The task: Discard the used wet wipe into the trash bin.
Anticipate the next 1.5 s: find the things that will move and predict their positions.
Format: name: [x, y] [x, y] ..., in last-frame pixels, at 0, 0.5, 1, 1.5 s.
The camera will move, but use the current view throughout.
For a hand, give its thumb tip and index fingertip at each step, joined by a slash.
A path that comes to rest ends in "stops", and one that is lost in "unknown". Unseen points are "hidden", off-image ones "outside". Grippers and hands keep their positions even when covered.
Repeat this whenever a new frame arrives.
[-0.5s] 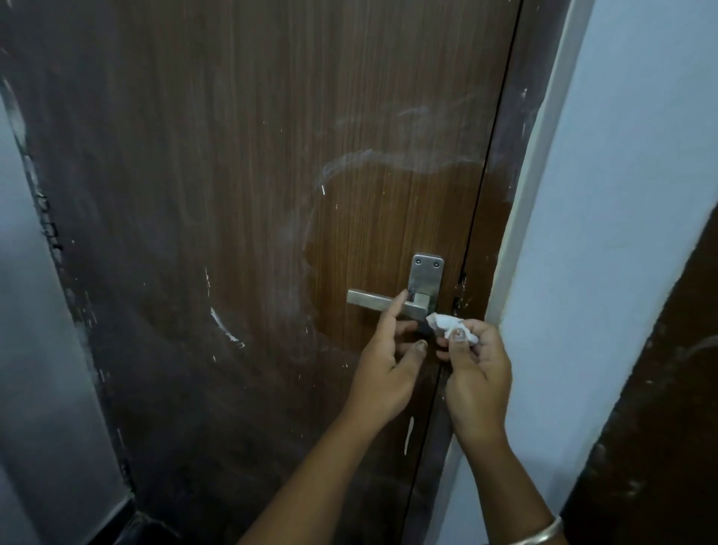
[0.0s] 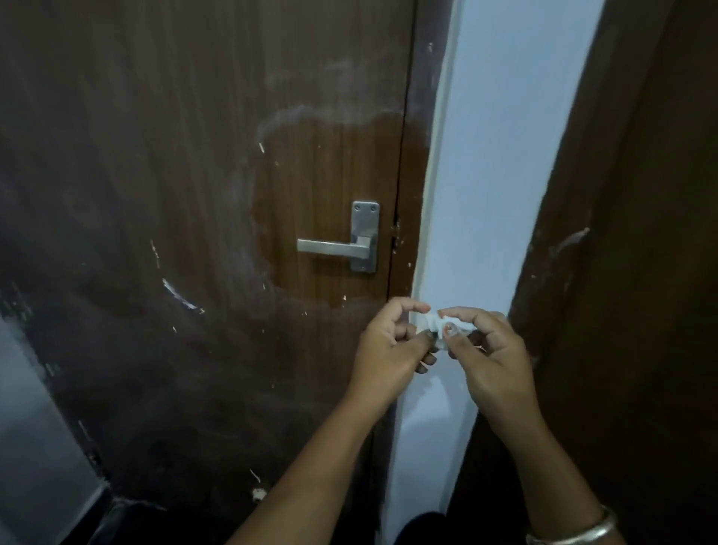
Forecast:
crumpled white wet wipe: [440, 327] [621, 504] outside outside
left hand: [431, 331]/[435, 316] [603, 520]/[615, 478] outside outside
right hand: [444, 326]/[438, 315] [625, 528]/[623, 488] outside outside

